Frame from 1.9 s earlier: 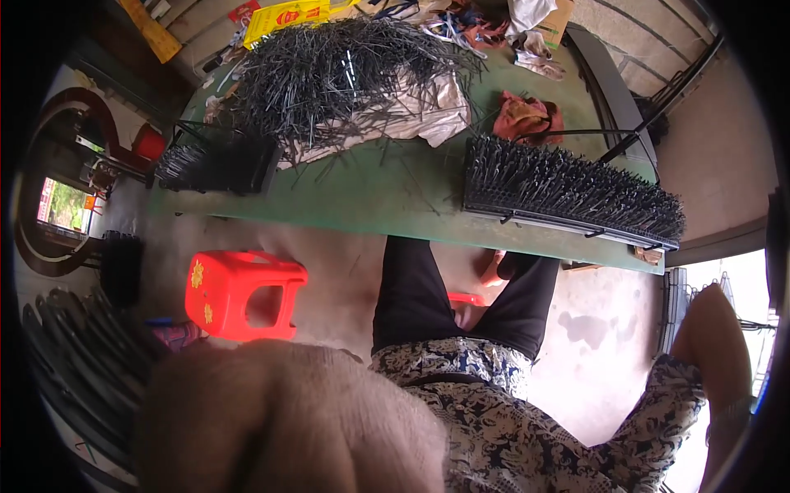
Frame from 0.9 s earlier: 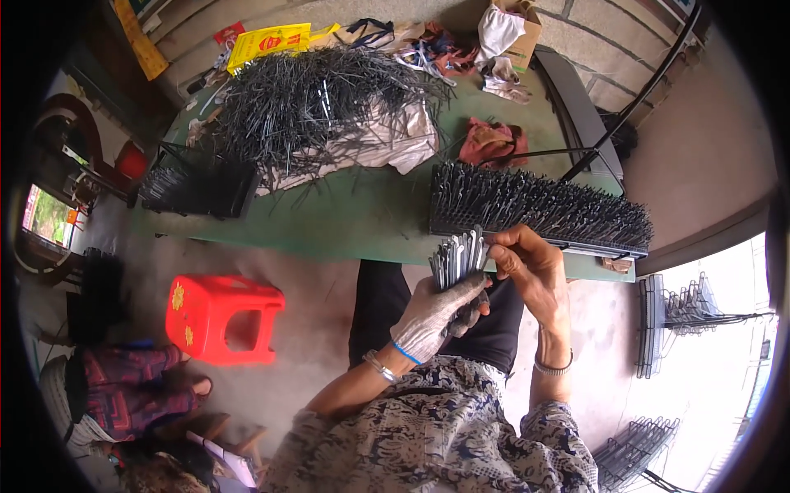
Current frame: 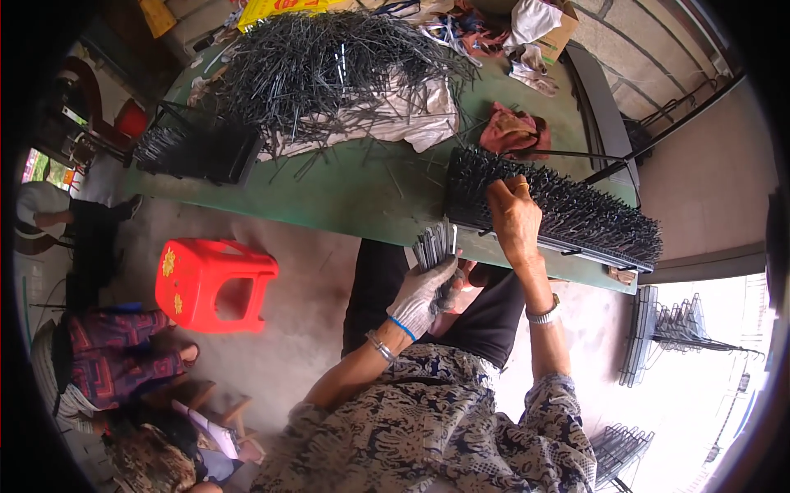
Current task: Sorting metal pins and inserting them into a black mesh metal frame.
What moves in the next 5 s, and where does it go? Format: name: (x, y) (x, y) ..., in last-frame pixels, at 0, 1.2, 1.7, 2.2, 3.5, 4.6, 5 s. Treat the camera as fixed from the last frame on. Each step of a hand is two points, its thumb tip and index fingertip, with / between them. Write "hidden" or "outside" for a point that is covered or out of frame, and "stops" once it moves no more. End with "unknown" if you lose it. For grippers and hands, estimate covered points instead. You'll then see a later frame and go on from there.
bundle of metal pins: (436, 249) (446, 249) (456, 249) (445, 246) (456, 255) (469, 255) (470, 251)
left hand: (452, 260)/(460, 261) (463, 256)/(473, 261) (473, 258)/(479, 267) (464, 250)/(471, 254) (475, 258)/(483, 261) (484, 264)/(488, 274) (482, 260)/(485, 271)
right hand: (493, 193)/(495, 191) (504, 190)/(503, 188) (503, 192)/(503, 182) (532, 213)/(531, 210) (531, 193)/(534, 191) (499, 240)/(500, 243) (503, 237)/(503, 239)

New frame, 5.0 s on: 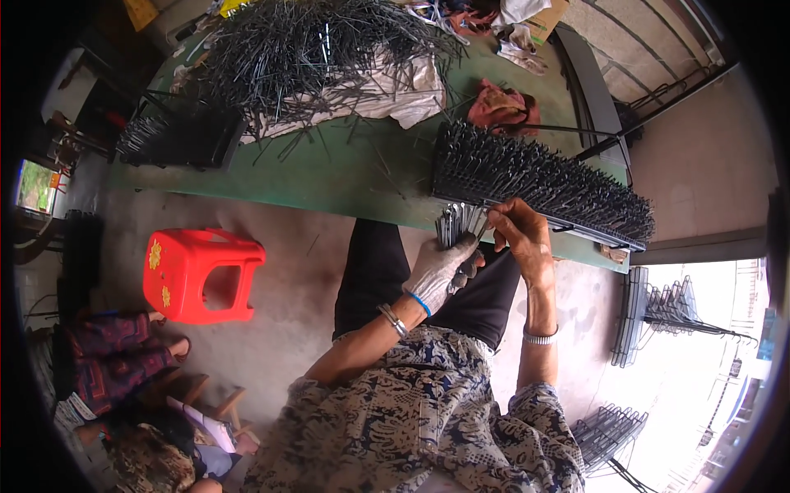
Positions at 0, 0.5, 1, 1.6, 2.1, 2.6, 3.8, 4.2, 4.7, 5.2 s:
bundle of metal pins: (459, 228) (457, 227) (447, 225) (417, 227) (417, 228) (415, 223) (433, 224) (425, 224) (429, 223) (434, 223)
left hand: (472, 236)/(475, 248) (474, 237)/(476, 248) (465, 233)/(467, 244) (437, 230)/(446, 236) (439, 230)/(444, 235) (437, 223)/(442, 226) (447, 225)/(453, 232) (443, 223)/(449, 226) (449, 225)/(451, 229) (453, 225)/(456, 227)
right hand: (493, 213)/(494, 215) (492, 217)/(492, 217) (487, 202)/(487, 206) (479, 151)/(480, 148) (464, 164)/(466, 151) (496, 169)/(495, 167) (459, 203)/(459, 204) (504, 161)/(504, 160) (472, 159)/(473, 155) (466, 202)/(465, 203)

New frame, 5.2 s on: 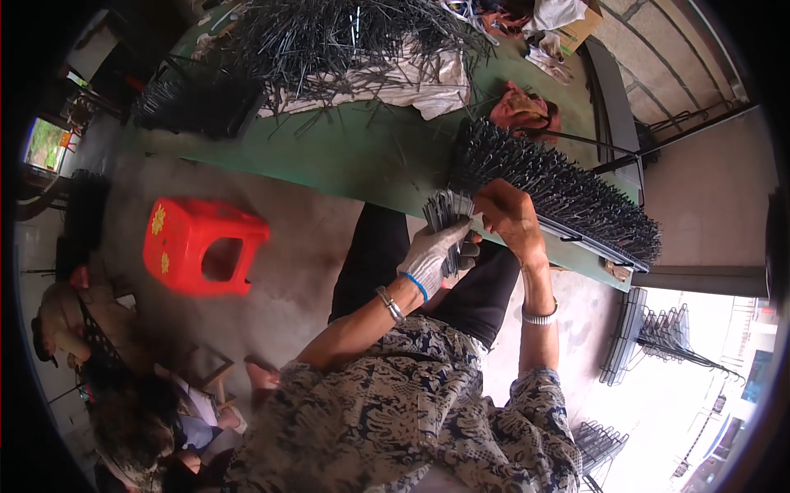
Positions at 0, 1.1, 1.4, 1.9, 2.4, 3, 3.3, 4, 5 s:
bundle of metal pins: (446, 217) (443, 219) (448, 219) (444, 219) (450, 220) (445, 220) (449, 218) (445, 218) (461, 222)
left hand: (464, 221)/(467, 224) (462, 224)/(463, 231) (465, 223)/(468, 230) (463, 221)/(466, 225) (468, 223)/(471, 239) (461, 219)/(468, 226) (468, 221)/(470, 235) (467, 218)/(473, 225) (478, 227)/(481, 235)
right hand: (480, 201)/(479, 201) (503, 170)/(503, 166) (487, 203)/(486, 200) (527, 168)/(527, 166) (492, 199)/(492, 197) (531, 168)/(532, 166) (516, 169)/(516, 167) (531, 193)/(532, 191) (495, 205)/(494, 202)

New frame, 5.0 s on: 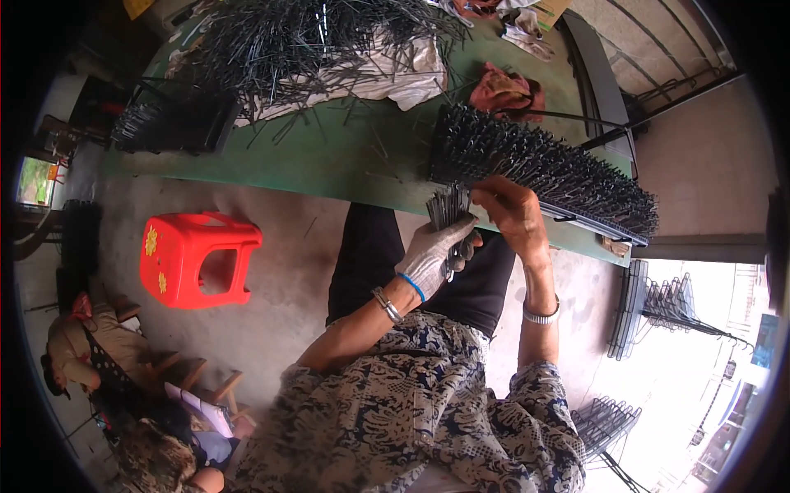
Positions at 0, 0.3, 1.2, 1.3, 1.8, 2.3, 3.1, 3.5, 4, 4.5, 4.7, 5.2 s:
bundle of metal pins: (448, 212) (452, 210) (444, 211) (447, 213) (450, 212) (442, 212) (456, 217) (423, 211) stops
left hand: (466, 216)/(470, 223) (468, 217)/(471, 224) (463, 216)/(466, 225) (466, 218)/(469, 227) (467, 219)/(471, 226) (462, 216)/(468, 219) (476, 223)/(478, 232) (444, 210)/(451, 213) (440, 213)/(446, 218) stops
right hand: (482, 192)/(480, 189) (487, 196)/(486, 197) (529, 162)/(531, 160) (523, 164)/(523, 161) (492, 189)/(493, 187) (531, 168)/(534, 165) (491, 197)/(489, 194) (504, 159)/(503, 159) (483, 145)/(483, 142) (483, 143)/(482, 141) (477, 138)/(476, 134) (461, 144)/(459, 140)

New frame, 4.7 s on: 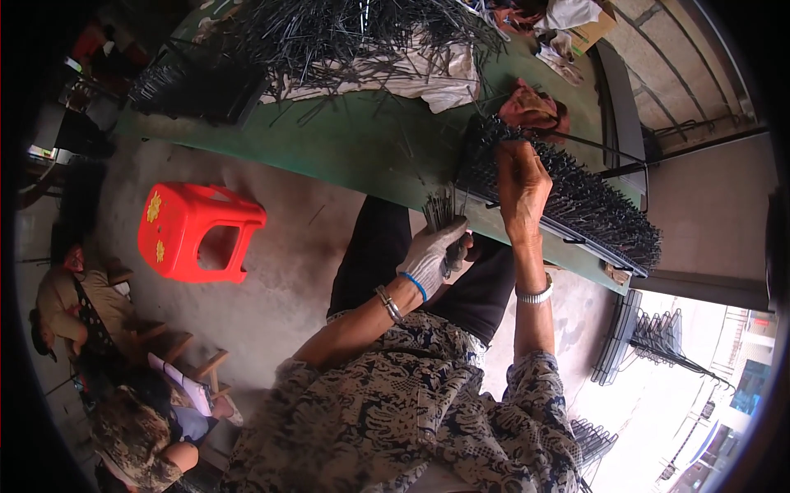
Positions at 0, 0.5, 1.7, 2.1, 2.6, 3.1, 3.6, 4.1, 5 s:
right hand: (506, 151)/(506, 148) (489, 155)/(488, 150) (491, 171)/(491, 159) (512, 179)/(513, 176) (501, 161)/(500, 154) (484, 202)/(483, 202) (529, 164)/(526, 162) (526, 168)/(523, 164) (494, 207)/(494, 207)

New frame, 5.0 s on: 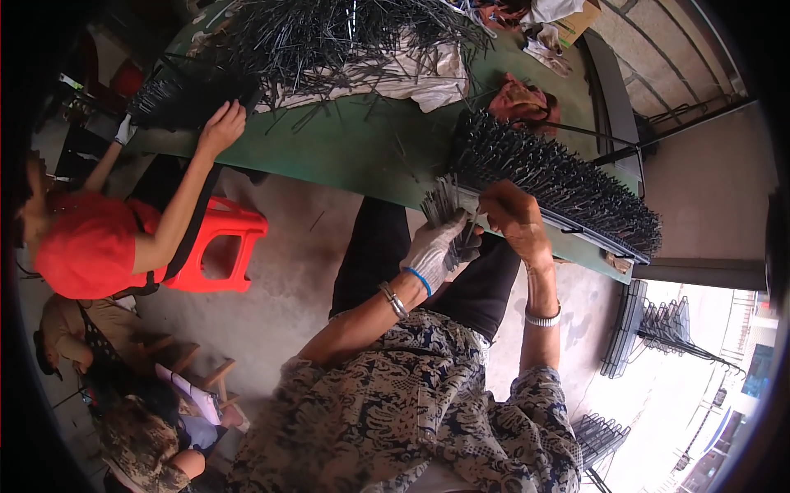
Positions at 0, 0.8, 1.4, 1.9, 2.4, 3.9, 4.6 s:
bundle of metal pins: (442, 207) (446, 210) (441, 210) (448, 210) (455, 212) (458, 215) (446, 216)
left hand: (461, 212)/(467, 219) (468, 219)/(467, 230) (462, 214)/(467, 220) (465, 214)/(465, 221) (471, 222)/(474, 229) (474, 221)/(476, 228) (464, 221)/(467, 226)
right hand: (487, 200)/(487, 201) (495, 154)/(495, 150) (516, 176)/(516, 176) (504, 157)/(505, 153) (492, 193)/(488, 190) (491, 198)/(488, 197) (542, 179)/(543, 177)

